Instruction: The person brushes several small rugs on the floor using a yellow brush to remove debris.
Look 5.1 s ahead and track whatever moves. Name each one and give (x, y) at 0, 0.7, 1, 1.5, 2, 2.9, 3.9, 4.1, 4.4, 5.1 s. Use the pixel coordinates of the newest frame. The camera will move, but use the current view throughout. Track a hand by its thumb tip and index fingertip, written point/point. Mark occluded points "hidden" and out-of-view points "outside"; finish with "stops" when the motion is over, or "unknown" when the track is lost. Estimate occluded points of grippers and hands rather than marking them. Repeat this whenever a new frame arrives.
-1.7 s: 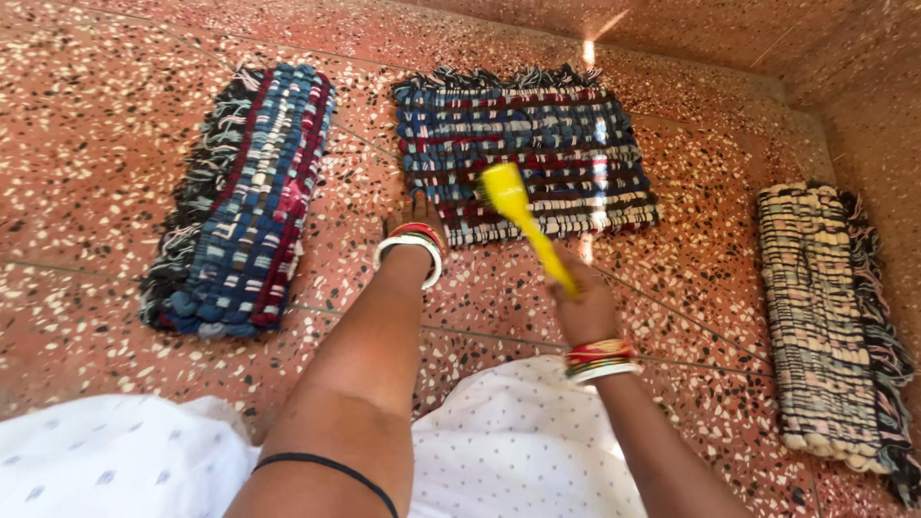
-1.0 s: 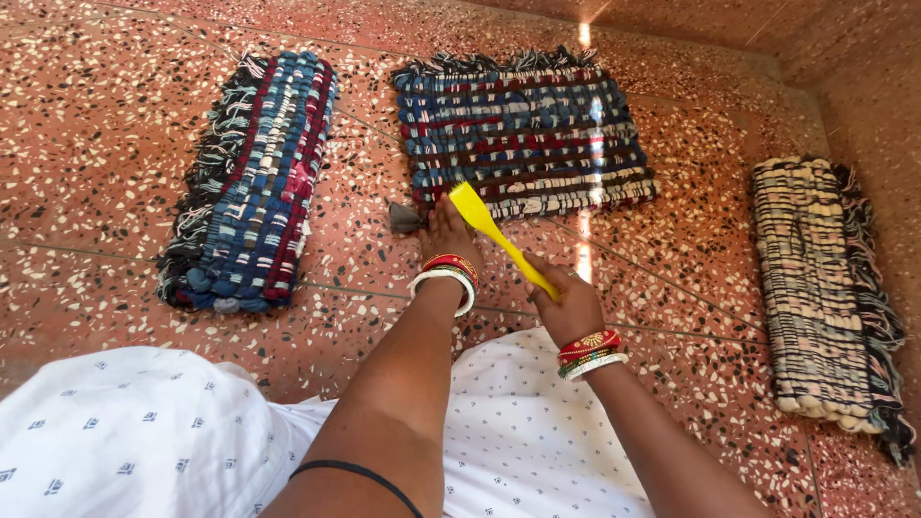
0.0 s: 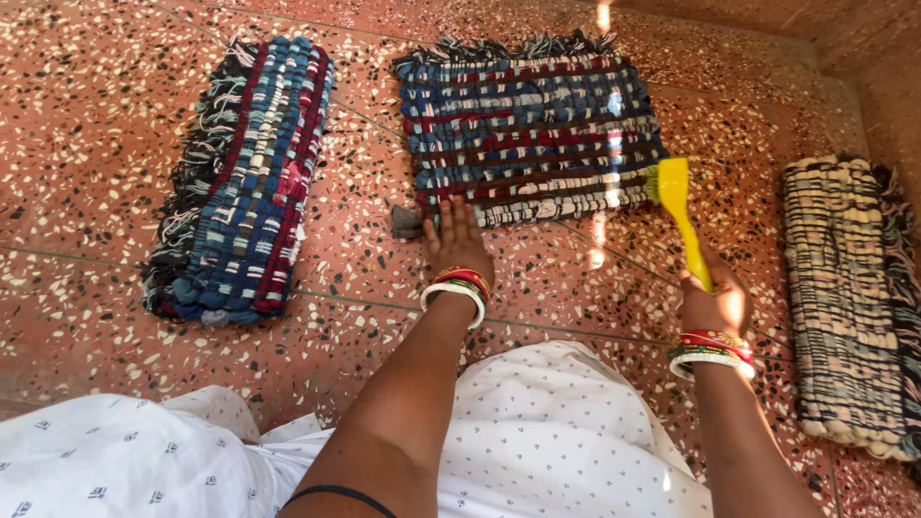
yellow scrub brush: (684, 219) (697, 209) (612, 204) (587, 204) (604, 193) (701, 208) (512, 143) (506, 143) (444, 127) (451, 118)
blue and maroon woven rug with gray tag: (530, 135) (530, 129) (539, 129) (537, 142) (525, 167) (527, 186) (536, 183) (533, 186) (539, 185) (537, 169)
left hand: (488, 253)/(466, 203) (515, 243)/(504, 190) (523, 243)/(517, 193) (486, 255)/(504, 211) (535, 239)/(507, 193) (536, 264)/(519, 205) (553, 190)/(544, 196) (522, 182)/(524, 192) (462, 160)/(463, 177) (464, 157)/(460, 171)
right hand: (674, 271)/(692, 240) (691, 258)/(710, 234) (631, 266)/(642, 238) (619, 271)/(626, 242) (622, 251)/(634, 227) (695, 257)/(708, 239) (571, 209)/(570, 185) (539, 229)/(547, 193) (539, 218)/(555, 178) (550, 239)/(537, 214)

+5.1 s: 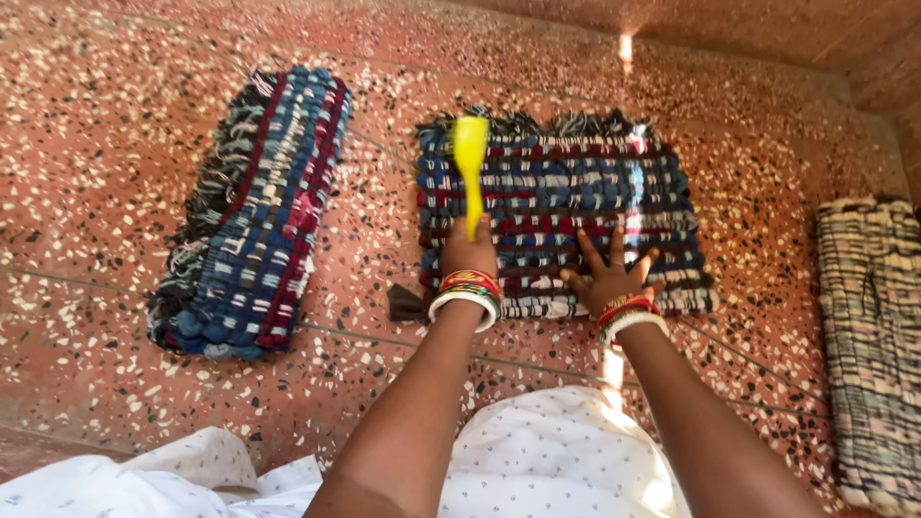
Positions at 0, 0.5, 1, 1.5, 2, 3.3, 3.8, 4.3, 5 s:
yellow scrub brush: (471, 174) (536, 196) (516, 187) (478, 179) (498, 174) (497, 219) (528, 178) (626, 221) (665, 224)
blue and maroon woven rug with gray tag: (558, 220) (583, 231) (594, 219) (604, 215) (615, 197) (611, 196) (602, 220) (605, 221) (584, 231)
left hand: (483, 214)/(479, 226) (536, 240)/(528, 248) (521, 240)/(512, 246) (489, 224)/(483, 231) (510, 221)/(502, 229) (489, 264)/(482, 273) (520, 240)/(528, 242) (549, 257)/(538, 215) (523, 289)/(489, 241)
right hand: (571, 294)/(557, 266) (586, 286)/(612, 247) (568, 288)/(590, 239) (581, 293)/(598, 243) (594, 262)/(602, 227) (638, 298)/(586, 261) (593, 292)/(604, 253) (627, 275)/(641, 251) (663, 272)/(682, 247)

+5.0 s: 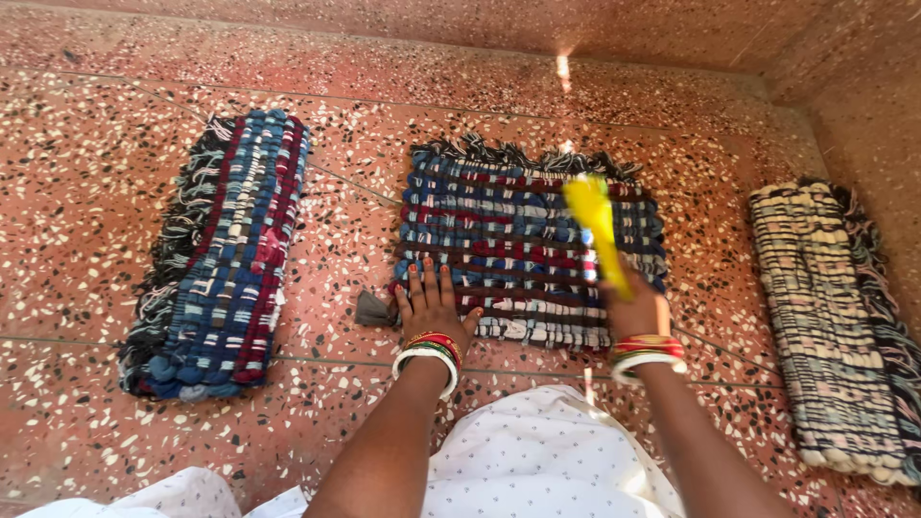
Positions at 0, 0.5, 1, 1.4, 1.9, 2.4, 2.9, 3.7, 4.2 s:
yellow scrub brush: (602, 235) (686, 215) (738, 172) (631, 225) (567, 239) (584, 245) (447, 130) (321, 219) (404, 202)
blue and maroon woven rug with gray tag: (530, 248) (540, 248) (546, 187) (546, 194) (540, 257) (562, 274) (413, 191) (236, 221) (240, 223)
left hand: (478, 309)/(442, 266) (516, 323)/(510, 316) (518, 170)/(534, 139) (515, 222)/(509, 218) (493, 272)/(451, 264) (527, 310)/(473, 301) (371, 194)/(333, 194) (326, 260)/(290, 197) (293, 253)/(320, 200)
right hand: (604, 279)/(620, 253) (674, 271)/(685, 250) (710, 247)/(741, 213) (629, 277)/(645, 249) (562, 294)/(573, 280) (578, 303)/(593, 294) (433, 217)/(458, 189) (349, 289)/(358, 274) (420, 264)/(430, 258)

